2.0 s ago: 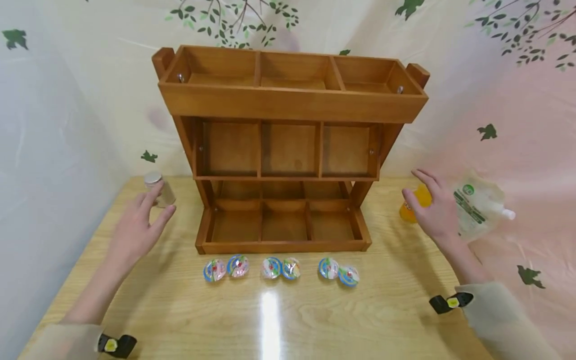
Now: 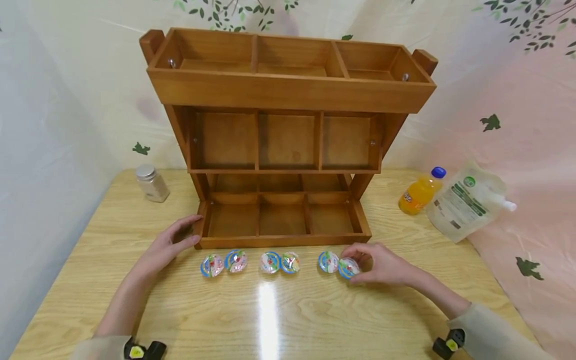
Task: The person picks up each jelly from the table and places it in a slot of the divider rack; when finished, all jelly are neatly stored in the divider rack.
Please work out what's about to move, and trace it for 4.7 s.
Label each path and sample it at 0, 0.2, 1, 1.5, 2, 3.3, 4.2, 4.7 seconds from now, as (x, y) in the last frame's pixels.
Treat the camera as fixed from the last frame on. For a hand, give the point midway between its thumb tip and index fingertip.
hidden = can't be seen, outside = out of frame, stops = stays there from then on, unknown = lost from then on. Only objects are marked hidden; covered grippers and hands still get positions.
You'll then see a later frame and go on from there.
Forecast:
jelly cup with blue and pale pink lid: (348, 268) (349, 267) (356, 261) (342, 235) (296, 210) (226, 208) stops
right hand: (345, 270) (346, 271) (354, 262) (340, 236) (293, 212) (224, 210) (221, 211) (237, 204)

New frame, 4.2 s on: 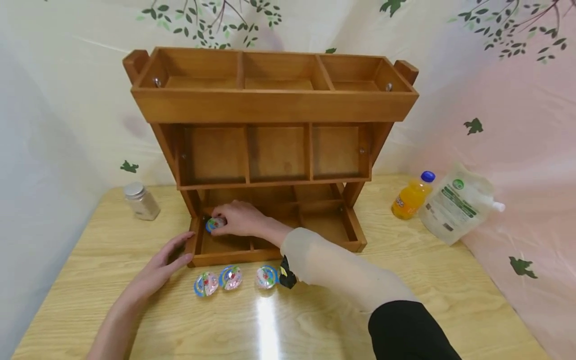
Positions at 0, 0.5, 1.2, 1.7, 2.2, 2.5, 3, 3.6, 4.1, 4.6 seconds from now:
jelly cup with blue and pale pink lid: (324, 273) (324, 273) (324, 273) (324, 273) (324, 273) (325, 272) (326, 272) (309, 250) (271, 227) (241, 224)
right hand: (213, 225) (229, 218) (272, 223) (298, 258) (316, 274) (319, 276) (322, 276) (305, 254) (267, 229) (236, 227)

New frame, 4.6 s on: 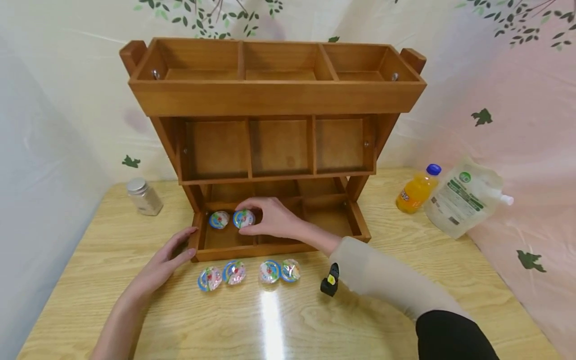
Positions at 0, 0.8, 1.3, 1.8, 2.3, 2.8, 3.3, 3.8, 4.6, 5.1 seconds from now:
jelly cup with blue and pale pink lid: (244, 219) (237, 230) stops
jelly cup with blue and yellow lid: (290, 270) (290, 270) (290, 270) (290, 270) (290, 270) (290, 270) (290, 270) (289, 271) (294, 264) (280, 228)
right hand: (239, 223) (232, 234) (232, 235) (235, 228) (263, 235) (280, 262) (286, 271) (287, 275) (292, 266) (279, 230)

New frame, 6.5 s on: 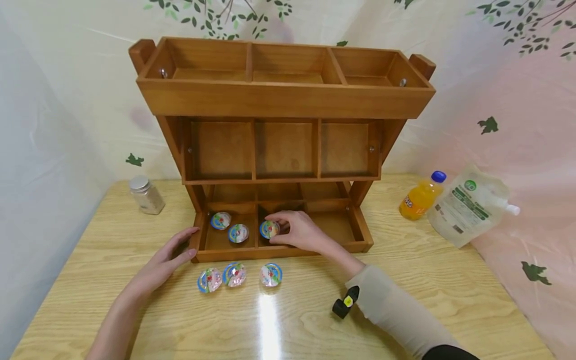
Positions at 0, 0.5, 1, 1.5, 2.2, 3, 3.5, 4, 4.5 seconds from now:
jelly cup with blue and pale pink lid: (272, 275) (272, 275) (272, 275) (272, 275) (272, 275) (271, 276) (273, 269) (283, 247) (290, 217)
right hand: (269, 230) (268, 232) (274, 219) (269, 251) (267, 277) (268, 280) (270, 273) (279, 250) (286, 218)

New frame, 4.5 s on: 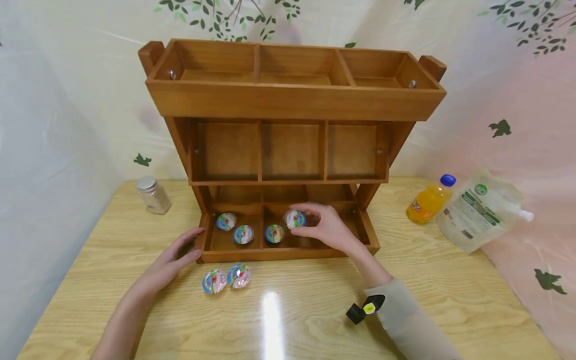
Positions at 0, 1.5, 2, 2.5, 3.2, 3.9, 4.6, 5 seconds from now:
right hand: (292, 221) (292, 214) (292, 214) (292, 217) (293, 219) (294, 209) (247, 240) (231, 267)

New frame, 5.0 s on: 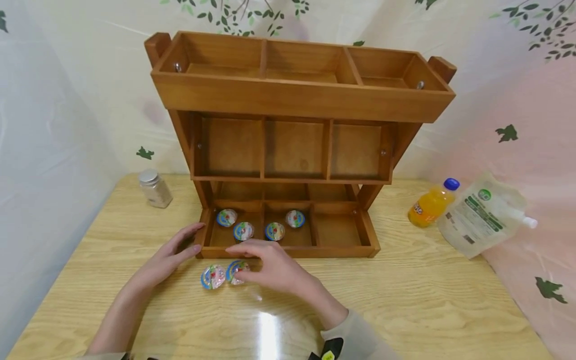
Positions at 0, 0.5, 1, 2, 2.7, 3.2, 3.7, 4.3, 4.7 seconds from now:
jelly cup with blue and pink lid: (238, 272) (237, 273) (239, 275) (286, 249) (326, 223) (330, 223) (328, 228) stops
right hand: (231, 263) (231, 274) (233, 274) (281, 251) (319, 222) (323, 222) (321, 229) stops

